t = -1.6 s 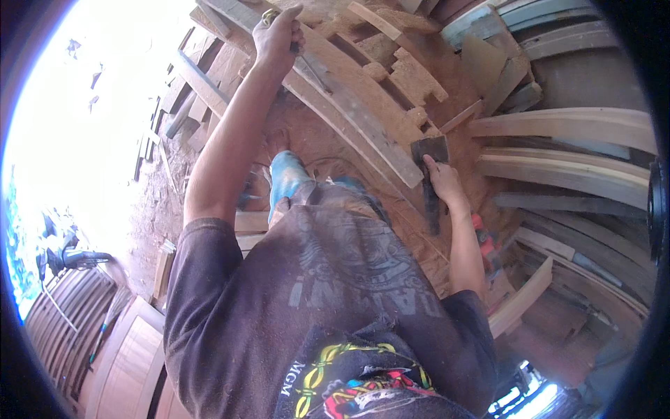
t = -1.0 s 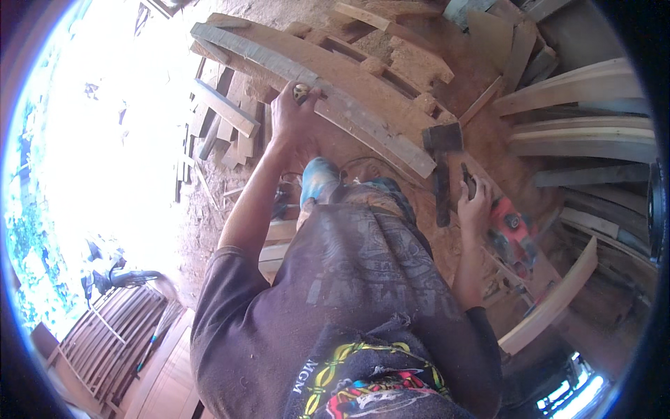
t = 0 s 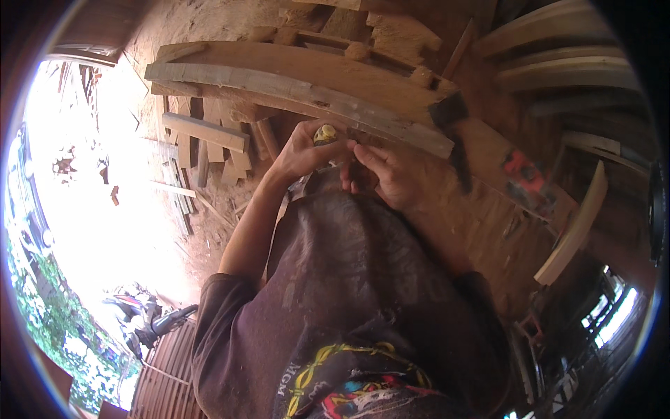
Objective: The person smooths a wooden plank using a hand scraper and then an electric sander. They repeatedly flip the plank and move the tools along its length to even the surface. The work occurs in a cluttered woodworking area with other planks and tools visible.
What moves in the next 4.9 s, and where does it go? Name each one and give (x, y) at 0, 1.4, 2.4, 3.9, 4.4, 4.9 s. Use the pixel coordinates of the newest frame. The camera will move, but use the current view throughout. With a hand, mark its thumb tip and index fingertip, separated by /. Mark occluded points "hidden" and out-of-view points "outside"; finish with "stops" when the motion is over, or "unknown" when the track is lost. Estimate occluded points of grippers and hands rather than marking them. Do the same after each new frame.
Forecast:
screwdriver with yellow and black handle: (326, 136) (262, 94) (262, 98) (269, 131) (244, 90) (245, 90)
dark-handled pliers: (353, 168) (313, 136) (306, 140) (294, 160) (301, 148) (308, 138)
left hand: (349, 143)/(348, 136) (281, 98)/(276, 72) (277, 99)/(273, 76) (293, 138)/(295, 130) (261, 93)/(257, 64) (262, 97)/(258, 67)
right hand: (362, 141)/(341, 153) (327, 109)/(315, 122) (322, 114)/(302, 127) (294, 164)/(288, 165) (320, 119)/(303, 131) (327, 113)/(308, 125)

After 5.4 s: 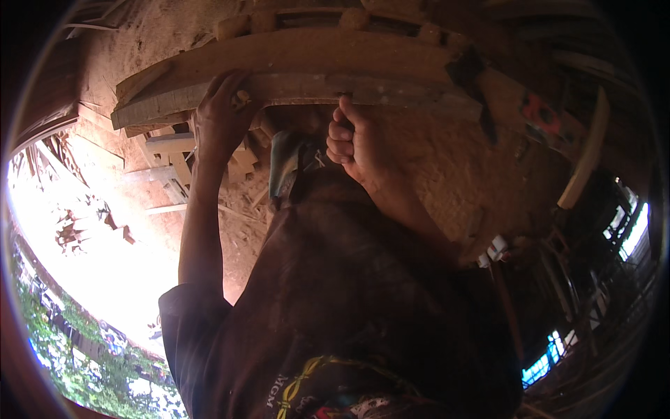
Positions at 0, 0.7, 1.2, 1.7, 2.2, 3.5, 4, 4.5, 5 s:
screwdriver with yellow and black handle: (238, 102) (239, 104) (244, 114) (241, 109) (240, 108) (227, 118) (230, 110) (232, 109) (238, 105)
dark-handled pliers: (344, 126) (338, 135) (350, 138) (341, 135) (348, 131) (360, 73) (354, 78) (357, 79) (370, 74)
left hand: (264, 101)/(247, 69) (262, 103)/(245, 71) (264, 110)/(251, 78) (263, 106)/(250, 75) (262, 108)/(249, 74) (244, 101)/(225, 75) (245, 100)/(226, 74) (246, 102)/(228, 73) (254, 92)/(239, 67)
right hand: (347, 96)/(336, 118) (345, 105)/(326, 122) (347, 103)/(337, 122) (349, 100)/(337, 125) (345, 103)/(339, 128) (348, 86)/(366, 68) (335, 88)/(365, 81) (349, 89)/(370, 76) (355, 85)/(389, 87)

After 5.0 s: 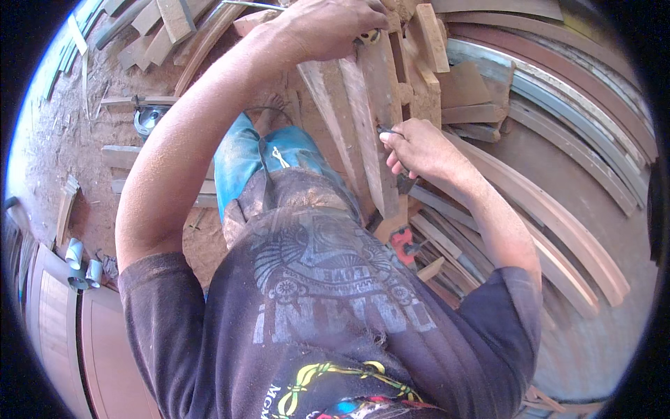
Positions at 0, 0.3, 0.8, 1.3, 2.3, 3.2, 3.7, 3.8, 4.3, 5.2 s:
screwdriver with yellow and black handle: (325, 25) (323, 32) (323, 27) (314, 34) (321, 40) (332, 38) (330, 40) (333, 40) (333, 27) (341, 16)
dark-handled pliers: (401, 142) (403, 145) (397, 143) (353, 180) (353, 157) (342, 147) (349, 153) (350, 154) (338, 145) (307, 140)
left hand: (356, 44)/(383, 25) (351, 52)/(384, 28) (359, 46)/(384, 28) (339, 54)/(382, 29) (339, 59)/(384, 37) (336, 59)/(376, 33) (329, 56)/(374, 37) (330, 55)/(377, 37) (329, 43)/(368, 26) (332, 43)/(370, 24)
right hand: (386, 135)/(395, 160) (385, 139)/(396, 158) (385, 141)/(397, 146) (366, 157)/(344, 163) (372, 136)/(352, 135) (373, 138)/(346, 132) (365, 133)/(348, 141) (365, 133)/(346, 143) (344, 128)/(329, 136) (309, 130)/(324, 120)

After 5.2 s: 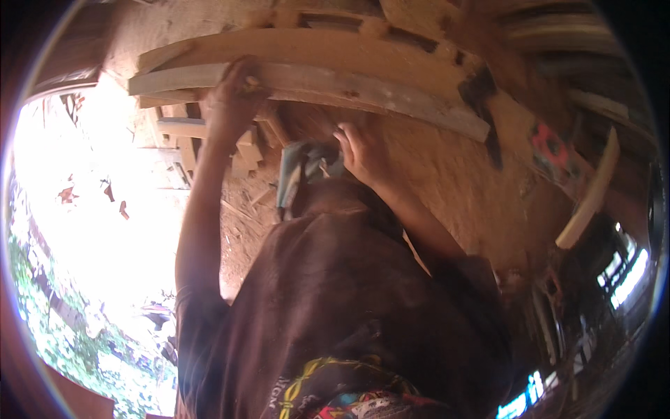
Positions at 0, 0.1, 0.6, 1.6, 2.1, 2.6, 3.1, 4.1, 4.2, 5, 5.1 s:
steel hatchet with dark handle: (481, 104) (481, 104) (481, 104) (481, 100) (530, 148) (468, 150) (260, 88) (214, 78) (225, 81) (259, 90) (283, 103)
screwdriver with yellow and black handle: (247, 84) (261, 102) (313, 170) (304, 220) (280, 218) (171, 142) (160, 113) (158, 100) (156, 100) hidden hidden
dark-handled pliers: (345, 145) (356, 155) (335, 174) (326, 214) (308, 212) (202, 145) (179, 115) (177, 108) (177, 111) (164, 117) (162, 118)
long weathered grey wooden plank: (312, 82) (312, 82) (312, 82) (312, 82) (312, 82) (312, 82) (229, 73) (230, 78) (228, 79) (301, 88) (308, 89)
left hand: (271, 92)/(262, 60) (279, 99)/(266, 69) (343, 158)/(337, 148) (314, 202)/(317, 202) (293, 191)/(298, 200) (183, 122)/(168, 120) (160, 93)/(161, 88) (165, 77)/(161, 83) (164, 78)/(161, 84) (155, 80)/(157, 90) (149, 84)/(153, 93)
right hand: (341, 136)/(340, 122) (354, 160)/(348, 132) (338, 171)/(329, 140) (471, 114)/(481, 95) (519, 127)/(513, 132) (468, 127)/(464, 138) (269, 78)/(281, 88) (211, 81)/(225, 76) (226, 84)/(240, 81) (245, 95)/(259, 85) (278, 109)/(290, 97)

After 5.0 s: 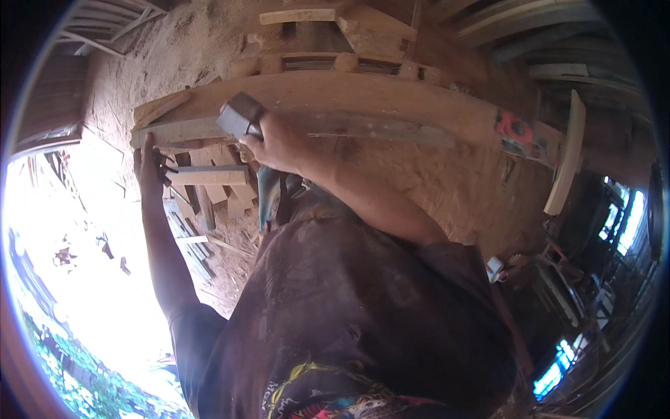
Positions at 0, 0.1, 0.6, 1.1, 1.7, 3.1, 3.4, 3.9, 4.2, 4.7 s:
steel hatchet with dark handle: (256, 133) (278, 142) (472, 178) (484, 138) (385, 128) (452, 202) (481, 179) (408, 122) (456, 148) (239, 115)
screwdriver with yellow and black handle: hidden hidden hidden hidden (215, 138) (286, 96) (278, 87) (286, 94) (188, 175) (231, 219)
dark-handled pliers: (164, 171) (163, 172) (211, 156) (209, 145) (230, 159) (265, 116) (263, 110) (286, 118) (213, 183) (256, 224)
long weathered grey wooden plank: (293, 126) (297, 126) (352, 108) (366, 103) (314, 99) (362, 114) (360, 94) (347, 92) (313, 99) (313, 99)
left hand: (151, 136)/(153, 145) (146, 140)/(149, 149) (227, 113)/(208, 128) (229, 113)/(201, 114) (247, 134)/(209, 109) (301, 129)/(311, 95) (300, 106)/(289, 87) (313, 103)/(295, 85) (208, 156)/(201, 149) (237, 201)/(237, 198)
right hand: (245, 139)/(253, 129) (275, 148)/(281, 135) (474, 163)/(470, 168) (486, 123)/(483, 128) (370, 118)/(377, 133) (451, 191)/(447, 197) (487, 170)/(481, 174) (404, 113)/(404, 121) (451, 131)/(448, 139) (220, 116)/(236, 115)

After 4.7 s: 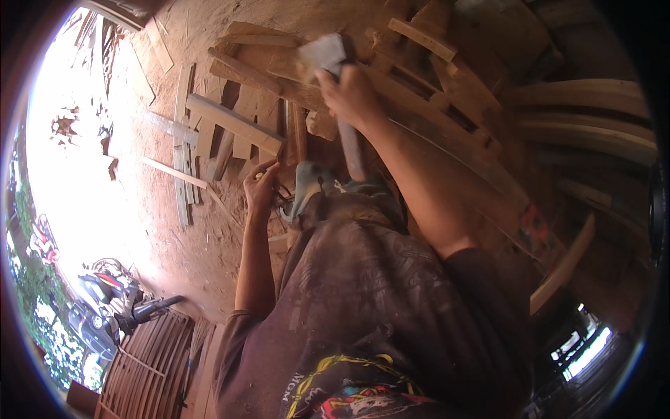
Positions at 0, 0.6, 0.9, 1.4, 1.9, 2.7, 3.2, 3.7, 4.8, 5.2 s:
steel hatchet with dark handle: (336, 89) (464, 226) (439, 257) (457, 253) (475, 207) (374, 121) (380, 163) (459, 247) (492, 285) (517, 279)
screwdriver with yellow and black handle: (260, 178) (329, 126) (359, 106) (399, 82) (374, 128) (265, 176) (273, 162) (461, 209) hidden hidden
dark-handled pliers: (282, 196) (317, 153) (338, 130) (374, 92) (370, 152) (284, 200) (289, 181) (453, 227) hidden hidden
long weathered grey wooden plank: (403, 113) (403, 117) (423, 121) (416, 112) (410, 132) (410, 118) stops
left hand: (277, 165)/(275, 162) (375, 135)/(381, 115) (412, 118)/(414, 102) (402, 105)/(410, 90) (390, 138)/(390, 113) (283, 165)/(277, 157) (296, 150)/(292, 144) (479, 215)/(470, 212) (513, 272)/(506, 277) (528, 272)/(532, 261)
right hand: (320, 79)/(332, 88) (465, 214)/(462, 214) (441, 248)/(435, 252) (462, 245)/(456, 248) (478, 198)/(473, 203) (360, 106)/(366, 119) (369, 164)/(377, 154) (457, 240)/(459, 234) (497, 277)/(493, 275) (521, 270)/(518, 273)

